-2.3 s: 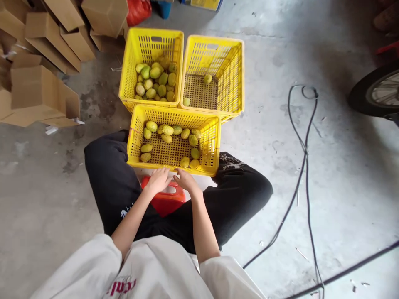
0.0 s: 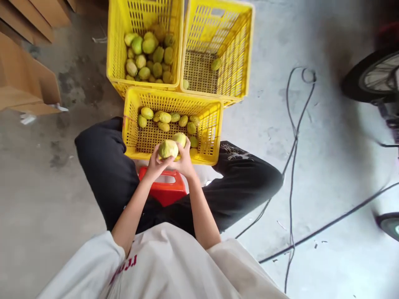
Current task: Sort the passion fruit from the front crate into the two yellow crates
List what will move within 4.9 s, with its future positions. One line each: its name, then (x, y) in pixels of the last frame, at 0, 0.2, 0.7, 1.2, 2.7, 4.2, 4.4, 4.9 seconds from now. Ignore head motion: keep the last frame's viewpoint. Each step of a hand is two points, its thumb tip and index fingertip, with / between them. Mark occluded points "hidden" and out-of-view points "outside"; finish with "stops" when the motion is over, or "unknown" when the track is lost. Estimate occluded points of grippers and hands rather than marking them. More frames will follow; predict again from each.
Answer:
green passion fruit with pale side: (168, 149) (173, 161) (157, 170) (158, 164) (157, 168) (158, 168) (160, 167) (161, 159)
smooth yellow passion fruit: (180, 141) (185, 161) (185, 184) (187, 176) (183, 177) (183, 171) (184, 172) (188, 167)
left hand: (173, 156)/(164, 143) (176, 169)/(173, 155) (154, 159)/(161, 160) (148, 157)/(159, 149) (150, 153)/(162, 153) (155, 166)/(160, 156) (159, 159)/(163, 155) (151, 151)/(162, 146)
right hand: (157, 162)/(166, 143) (169, 174)/(172, 155) (188, 172)/(176, 166) (195, 167)/(184, 154) (190, 169)/(180, 160) (181, 167)/(178, 156) (188, 160)/(181, 153) (190, 164)/(180, 154)

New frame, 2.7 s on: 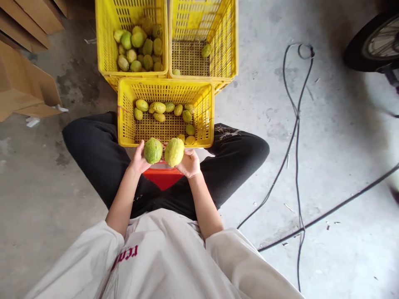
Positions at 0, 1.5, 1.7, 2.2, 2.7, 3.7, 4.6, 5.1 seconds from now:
green passion fruit with pale side: (153, 150) (151, 149) (155, 149) (156, 142) (155, 148) (154, 147) (157, 144) (159, 149)
smooth yellow passion fruit: (174, 152) (173, 148) (175, 148) (178, 143) (178, 148) (177, 145) (180, 144) (181, 147)
left hand: (144, 137)/(157, 138) (149, 146)/(155, 140) (153, 141)/(158, 139) (146, 135)/(156, 130) (154, 144)/(158, 139) (146, 134)/(156, 131) (148, 136)/(156, 130) (157, 141)/(155, 132)
right hand: (183, 148)/(174, 142) (173, 145)/(172, 138) (180, 139)/(175, 136) (183, 142)/(174, 136) (186, 139)/(174, 134) (184, 140)/(175, 134) (186, 139)/(176, 133) (183, 141)/(181, 136)

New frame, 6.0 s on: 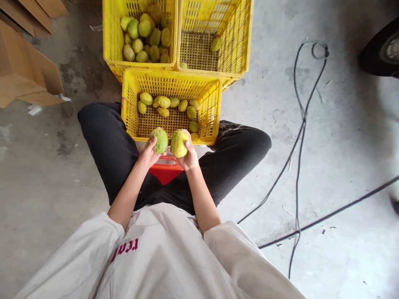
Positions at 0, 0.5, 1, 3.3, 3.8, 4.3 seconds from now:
green passion fruit with pale side: (159, 140) (159, 142) (164, 141) (184, 15) stops
smooth yellow passion fruit: (180, 143) (179, 141) (182, 142) (145, 41) stops
left hand: (156, 129)/(162, 127) (153, 132)/(158, 131) (160, 136)/(164, 128) (167, 142)/(166, 139) (168, 146)/(167, 144) (169, 149)/(168, 145)
right hand: (182, 138)/(180, 131) (186, 136)/(179, 133) (189, 135)/(182, 128) (167, 157)/(164, 153) unknown

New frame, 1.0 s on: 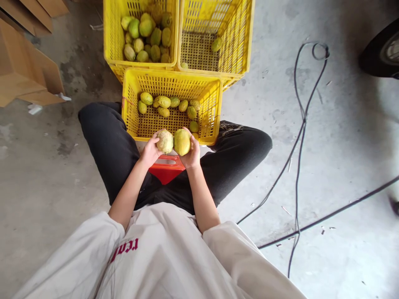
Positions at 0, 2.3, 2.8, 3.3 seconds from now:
green passion fruit with pale side: (164, 141) (184, 15) stops
smooth yellow passion fruit: (182, 142) (145, 40) stops
left hand: (161, 136)/(165, 128) (167, 142)/(166, 139) (168, 146)/(167, 143) (169, 149)/(168, 145)
right hand: (189, 134)/(182, 128) (167, 157)/(164, 153) unknown

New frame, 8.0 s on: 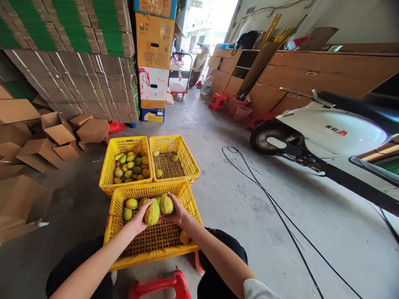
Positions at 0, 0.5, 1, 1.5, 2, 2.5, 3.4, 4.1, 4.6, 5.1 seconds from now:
ridged yellow-green passion fruit: (152, 213) (148, 210) (152, 198) (148, 196) (152, 200) (149, 193) (147, 193) (150, 195) (145, 190) (147, 192)
bumpy yellow-green passion fruit: (166, 204) (163, 200) (169, 194) (165, 198) (168, 197) (166, 194) (163, 193) (165, 192) (161, 189) (164, 190)
left hand: (153, 200)/(156, 201) (146, 200)/(148, 200) (151, 192)/(149, 186) (148, 194)/(148, 187) (152, 198)/(152, 189) (151, 193)/(151, 183) (154, 196)/(148, 185) (155, 192)/(153, 186) (146, 187)/(145, 180) (154, 195)/(147, 186)
right hand: (164, 191)/(161, 199) (163, 191)/(160, 195) (166, 195)/(169, 187) (164, 200)/(163, 189) (164, 200)/(166, 187) (170, 194)/(165, 190) (166, 188)/(162, 188) (166, 186)/(164, 184) (164, 189)/(162, 185) (160, 194)/(161, 181)

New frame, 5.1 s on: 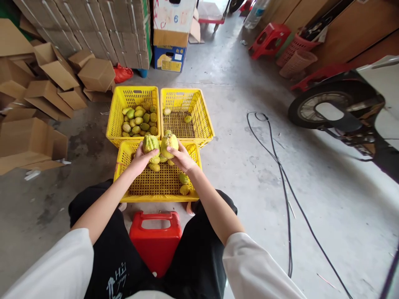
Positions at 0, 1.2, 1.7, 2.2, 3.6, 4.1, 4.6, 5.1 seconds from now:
left hand: (158, 150)/(152, 140) (158, 148)/(153, 140) (147, 138)/(148, 134) (152, 143)/(155, 138) (156, 144)/(153, 134) (158, 147)/(157, 139) (148, 141)/(151, 138) (149, 141)/(151, 135)
right hand: (164, 149)/(167, 137) (166, 148)/(171, 137) (174, 142)/(169, 140) (170, 147)/(172, 137) (172, 143)/(167, 141) (169, 146)/(171, 140) (175, 144)/(170, 137) (168, 147)/(167, 143)

